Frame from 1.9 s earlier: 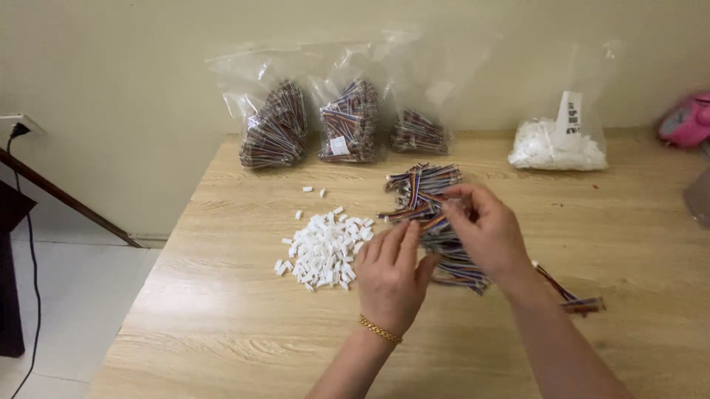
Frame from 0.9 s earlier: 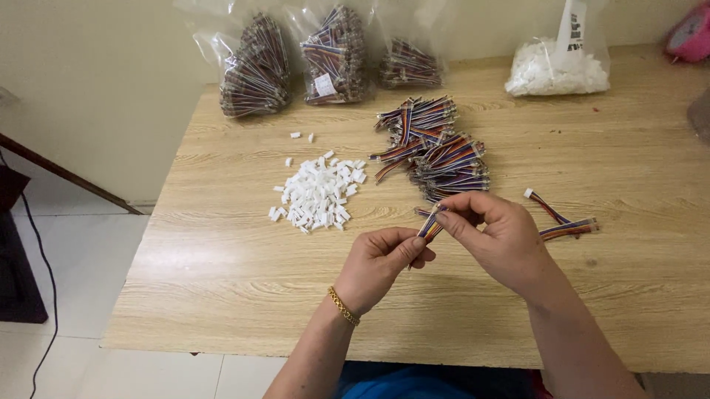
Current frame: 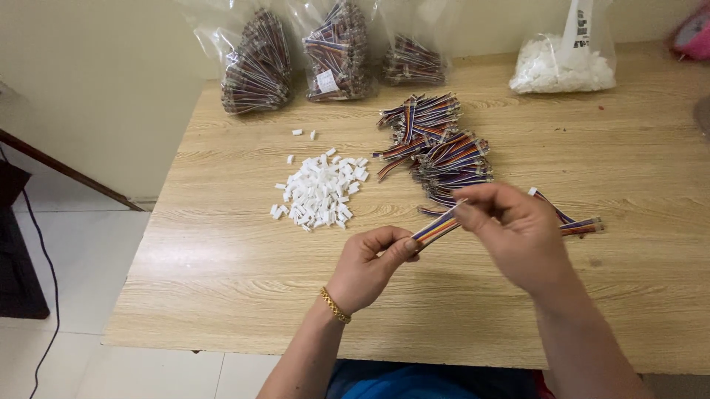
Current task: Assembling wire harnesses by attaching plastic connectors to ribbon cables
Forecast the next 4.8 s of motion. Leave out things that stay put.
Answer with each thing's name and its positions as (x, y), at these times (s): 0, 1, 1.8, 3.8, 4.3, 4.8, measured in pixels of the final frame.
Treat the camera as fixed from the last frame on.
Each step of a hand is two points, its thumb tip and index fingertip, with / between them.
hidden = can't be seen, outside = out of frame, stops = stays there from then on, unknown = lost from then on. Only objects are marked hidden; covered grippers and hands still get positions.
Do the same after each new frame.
multicolored ribbon cable: (437, 227) (423, 247) (414, 241) (430, 257) stops
left hand: (416, 242)/(421, 245) (411, 247)/(412, 246) (345, 218)/(349, 213) unknown
right hand: (455, 212)/(455, 195) (430, 242)/(439, 245) (416, 238)/(415, 247) (427, 256)/(435, 267) (432, 254)/(440, 266) (435, 253)/(434, 264)

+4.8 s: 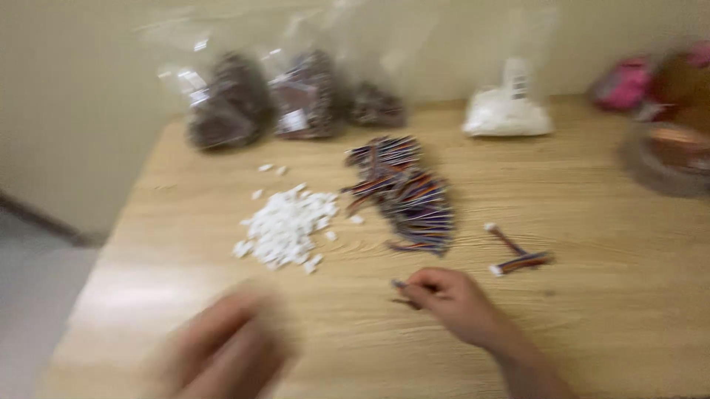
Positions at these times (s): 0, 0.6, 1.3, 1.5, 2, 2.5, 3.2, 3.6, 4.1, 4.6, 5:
multicolored ribbon cable: (406, 292) (393, 296) (394, 305) stops
left hand: (258, 294)/(227, 336) (363, 301)/(368, 284) (365, 306)/(369, 291) (366, 306)/(372, 292) (367, 305)/(372, 290) (367, 306)/(373, 291) (370, 306)/(372, 290) (372, 306)/(373, 290) stops
right hand: (405, 289)/(405, 300) (394, 298)/(394, 310) (396, 306)/(400, 316) (396, 308)/(402, 319) (395, 308)/(401, 319) (395, 308)/(401, 319) (397, 305)/(404, 316) (399, 308)/(407, 320) (398, 303)/(406, 314) stops

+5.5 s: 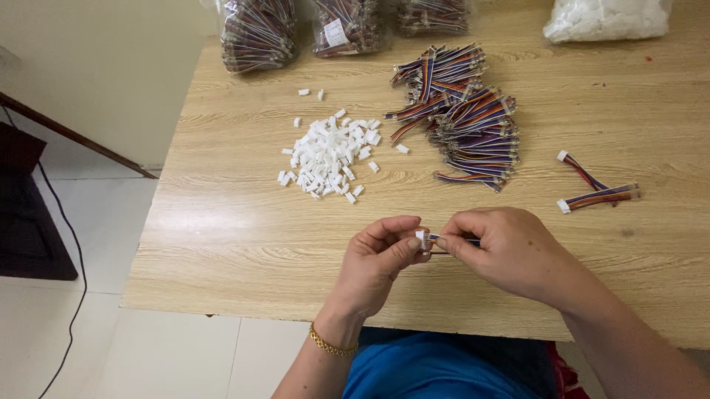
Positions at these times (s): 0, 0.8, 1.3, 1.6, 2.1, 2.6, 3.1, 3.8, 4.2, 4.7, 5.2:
left hand: (418, 241)/(417, 221) (423, 242)/(420, 222) (418, 242)/(420, 226) (420, 242)/(422, 225) (421, 243)/(424, 227) (421, 240)/(423, 226) (422, 241)/(426, 227) stops

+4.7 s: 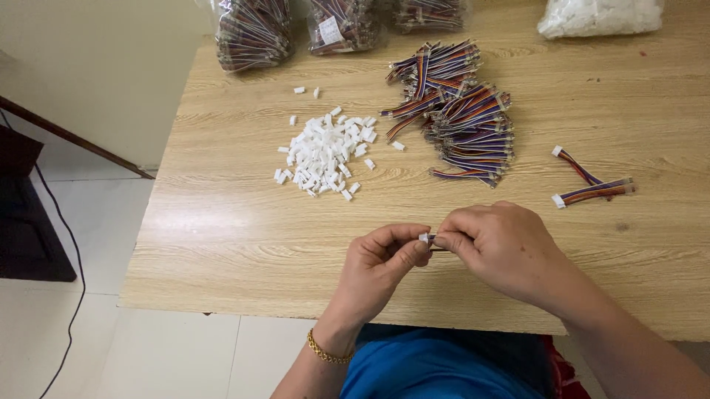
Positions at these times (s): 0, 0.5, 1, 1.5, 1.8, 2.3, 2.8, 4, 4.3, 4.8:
multicolored ribbon cable: (436, 241) (434, 239) (433, 238) (436, 237) (441, 236) (437, 240) (445, 240) (438, 245) (441, 224) (443, 214)
white plastic connector: (424, 238) (419, 235) (419, 236) (422, 235) (421, 234) (418, 238) (423, 236) (427, 242) (420, 221) (415, 209)
left hand: (425, 242)/(427, 229) (421, 240)/(423, 227) (421, 241)/(424, 228) (424, 240)/(426, 226) (421, 236)/(425, 222) (418, 243)/(421, 229) (424, 239)/(428, 224) (430, 244)/(431, 235) (419, 220)/(422, 211) (410, 224)/(418, 222)

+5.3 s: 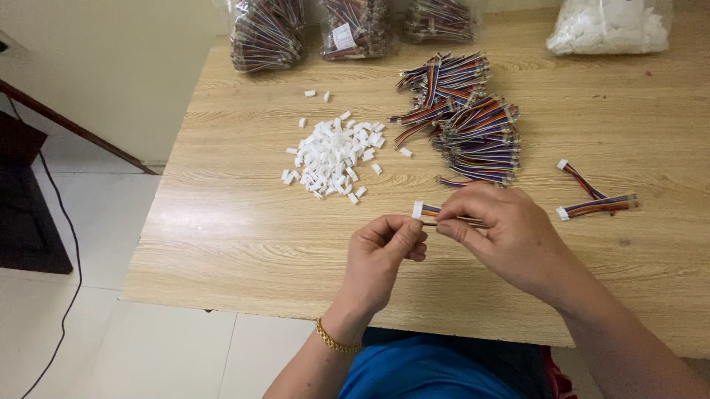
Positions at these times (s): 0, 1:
multicolored ribbon cable: (446, 217) (435, 231)
white plastic connector: (417, 211) (414, 230)
right hand: (439, 224)/(441, 219) (440, 249)/(442, 256)

